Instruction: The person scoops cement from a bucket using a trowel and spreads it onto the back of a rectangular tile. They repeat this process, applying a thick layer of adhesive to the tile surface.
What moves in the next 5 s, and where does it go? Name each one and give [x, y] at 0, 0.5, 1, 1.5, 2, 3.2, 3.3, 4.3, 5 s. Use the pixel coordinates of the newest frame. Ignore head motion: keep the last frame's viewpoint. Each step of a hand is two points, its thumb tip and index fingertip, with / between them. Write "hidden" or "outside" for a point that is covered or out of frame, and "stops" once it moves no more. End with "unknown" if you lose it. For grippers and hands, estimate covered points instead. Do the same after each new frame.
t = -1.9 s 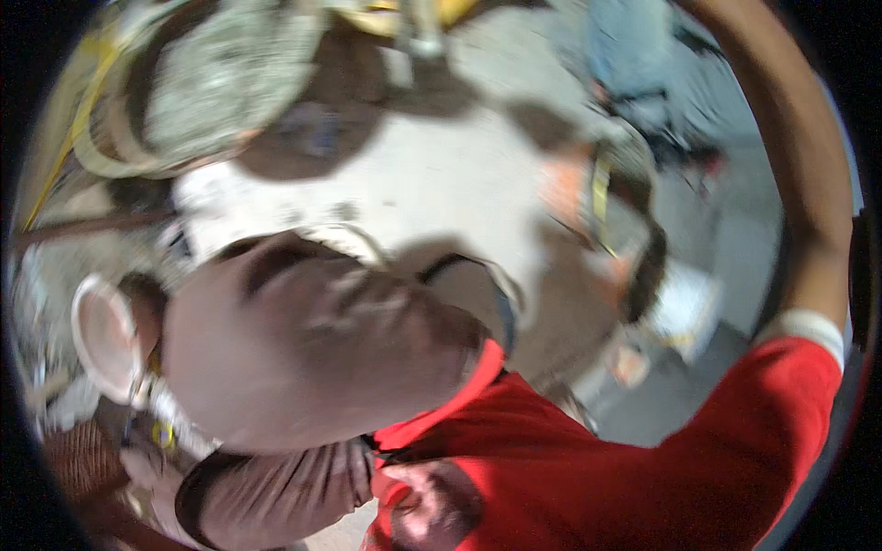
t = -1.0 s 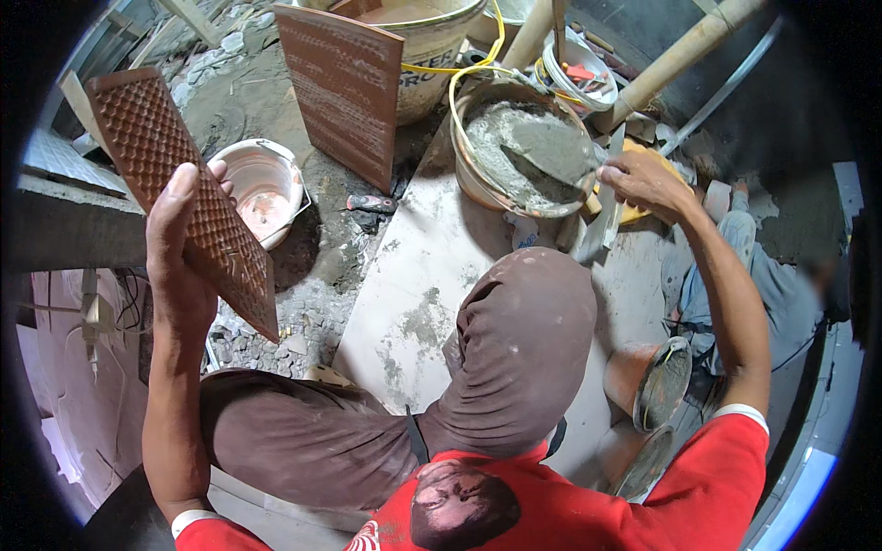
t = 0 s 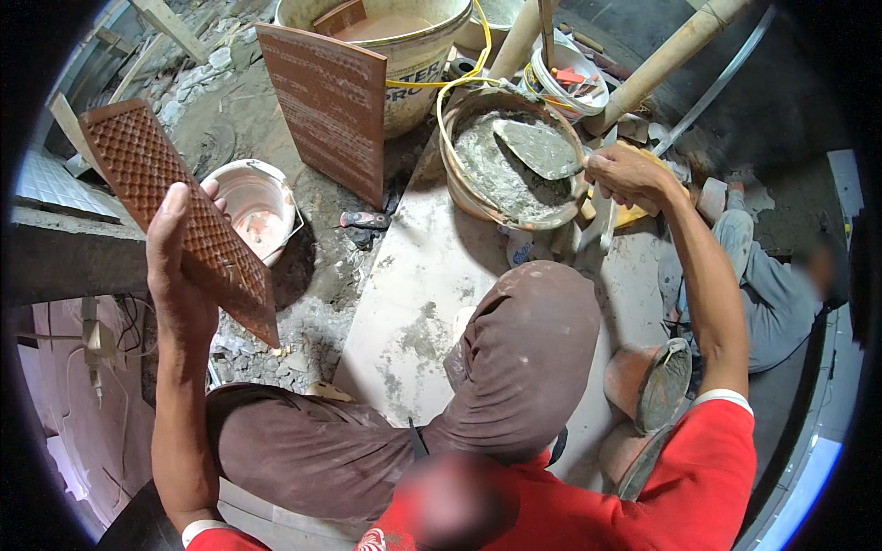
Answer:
narrow rectangular terracotta tile: [187, 220] [181, 229] [184, 233] [188, 223] [178, 224] [181, 227] [180, 228] [177, 231] [175, 234]
wooden-handled cement trowel: [560, 158] [577, 177] [575, 169] [585, 223] [634, 235] [613, 257] [617, 252] [621, 242] [614, 163]
left hand: [164, 198]/[195, 183] [157, 202]/[189, 186] [167, 208]/[194, 187] [159, 205]/[183, 181] [146, 199]/[172, 177] [139, 204]/[162, 172] [138, 205]/[161, 172] [134, 211]/[153, 175] [134, 209]/[154, 178]
right hand: [589, 163]/[597, 185] [607, 180]/[614, 202] [599, 174]/[611, 193] [608, 239]/[603, 259] [641, 279]/[645, 271] [626, 299]/[641, 296] [629, 291]/[644, 288] [627, 276]/[641, 277] [628, 194]/[635, 208]

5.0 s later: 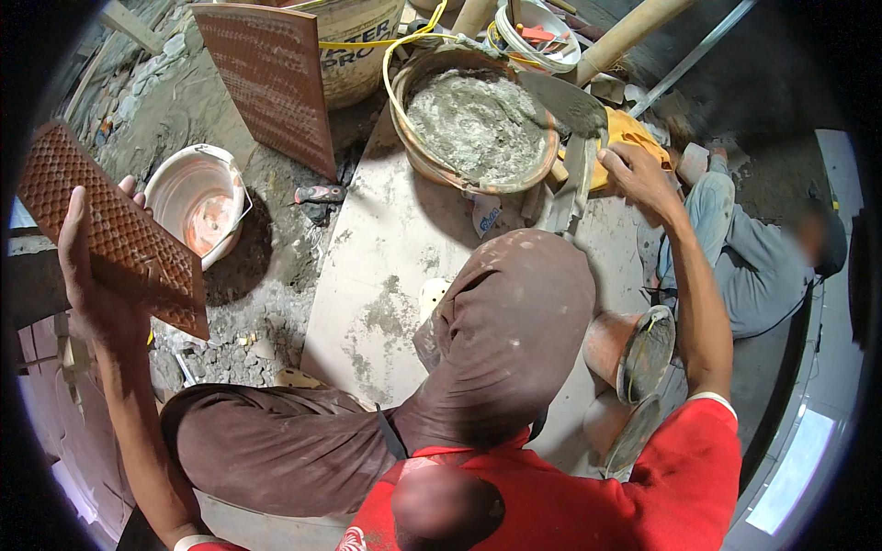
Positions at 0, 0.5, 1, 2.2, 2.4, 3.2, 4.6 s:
wooden-handled cement trowel: [587, 120] [566, 51] [600, 127] [585, 151] [572, 160] [586, 97] [571, 114]
right hand: [603, 153]/[612, 168] [595, 68]/[606, 67] [631, 144]/[647, 146] [628, 188]/[635, 177] [617, 196]/[627, 185] [633, 116]/[636, 114] [592, 141]/[604, 147]

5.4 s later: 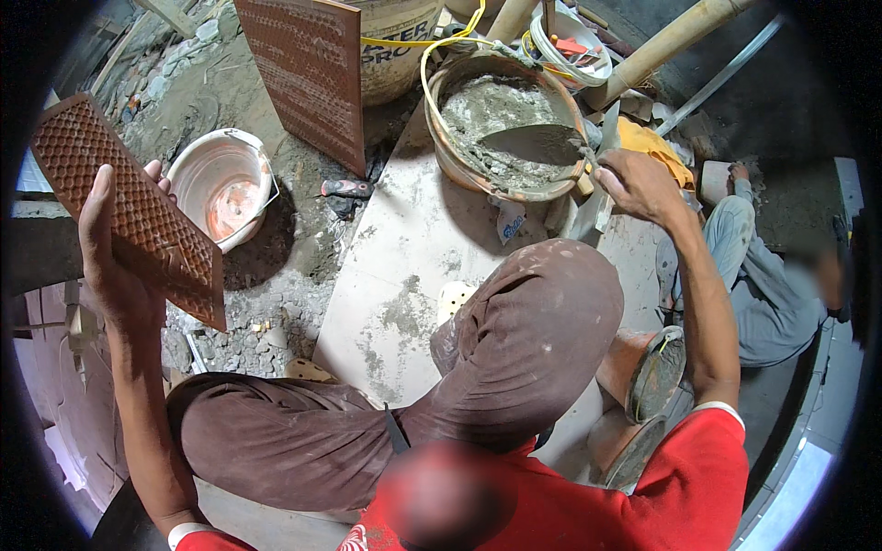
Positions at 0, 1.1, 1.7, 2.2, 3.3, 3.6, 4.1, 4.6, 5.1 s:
narrow rectangular terracotta tile: [131, 214] [127, 212] [114, 210] [121, 231] [85, 180] [98, 172] [99, 179] [100, 180] [89, 179]
wooden-handled cement trowel: [565, 146] [577, 129] [546, 158] stops
left hand: [94, 194]/[121, 159] [92, 193]/[126, 157] [113, 191]/[130, 187] [130, 235]/[133, 204] [53, 170]/[90, 149] [59, 152]/[97, 136] [62, 166]/[93, 143] stops
right hand: [598, 174]/[608, 174] [588, 151]/[600, 170] [573, 114]/[583, 114] outside outside outside [501, 31]/[498, 59] [476, 11]/[472, 22] [341, 23]/[353, 25]

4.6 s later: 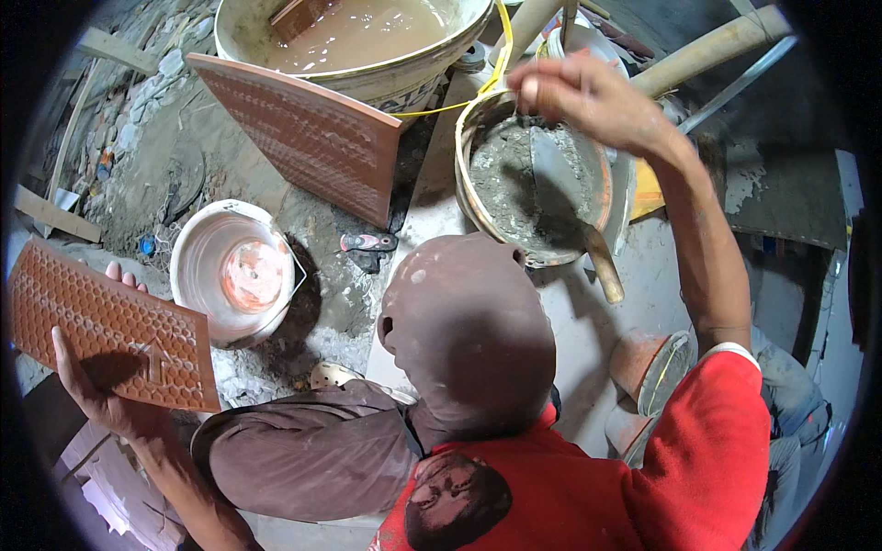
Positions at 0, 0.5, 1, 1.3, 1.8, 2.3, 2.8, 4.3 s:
narrow rectangular terracotta tile: [113, 332] [103, 345] [107, 343] [105, 339] [106, 342] [102, 333] [106, 349] [103, 330]
left hand: [60, 341]/[85, 284] [63, 356]/[85, 294] [62, 349]/[83, 291] [79, 362]/[55, 320] [63, 354]/[77, 291] [63, 343]/[88, 281] [61, 350]/[85, 294] [61, 338]/[91, 276]
right hand: [519, 77]/[506, 80] [332, 59]/[346, 59] outside [500, 74]/[493, 100] [503, 121]/[502, 129] [358, 45]/[363, 48] [314, 29]/[320, 39] [346, 46]/[351, 54]

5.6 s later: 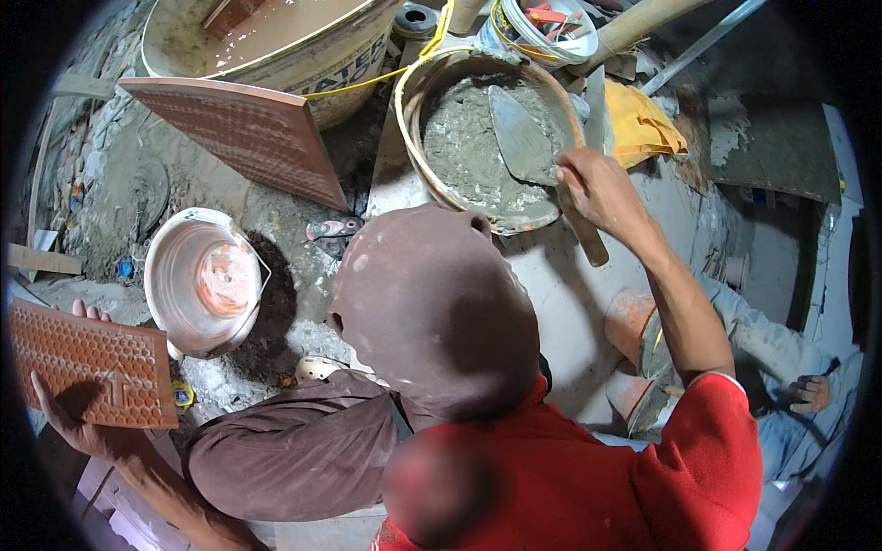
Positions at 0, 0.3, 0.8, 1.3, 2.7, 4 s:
wooden-handled cement trowel: [547, 171] [547, 167] [556, 69] [509, 74] [486, 92] [486, 92]
left hand: [44, 368]/[59, 320] [49, 370]/[57, 323] [67, 377]/[42, 349] [58, 379]/[48, 329] [59, 385]/[58, 324] [50, 375]/[65, 313]
right hand: [558, 177]/[563, 169] [568, 207]/[582, 184] [598, 94]/[596, 72] [500, 100]/[510, 92] outside [299, 47]/[306, 44]

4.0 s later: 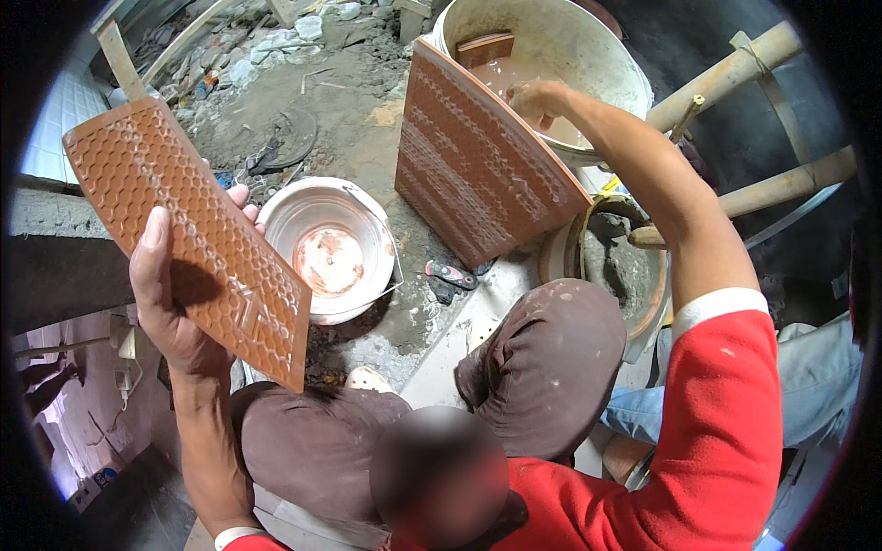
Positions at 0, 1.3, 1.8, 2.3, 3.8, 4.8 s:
narrow rectangular terracotta tile: [193, 241] [199, 253] [197, 237] [201, 244] [198, 237] [209, 253]
left hand: [149, 220]/[206, 179] [131, 218]/[184, 169] [143, 213]/[205, 173] [143, 217]/[204, 174] [143, 217]/[196, 175] [164, 238]/[153, 176]
right hand: [502, 111]/[502, 109] [660, 282]/[649, 286] [584, 56]/[575, 52] [515, 68]/[520, 77] [563, 81]/[558, 83] [678, 216]/[666, 212]

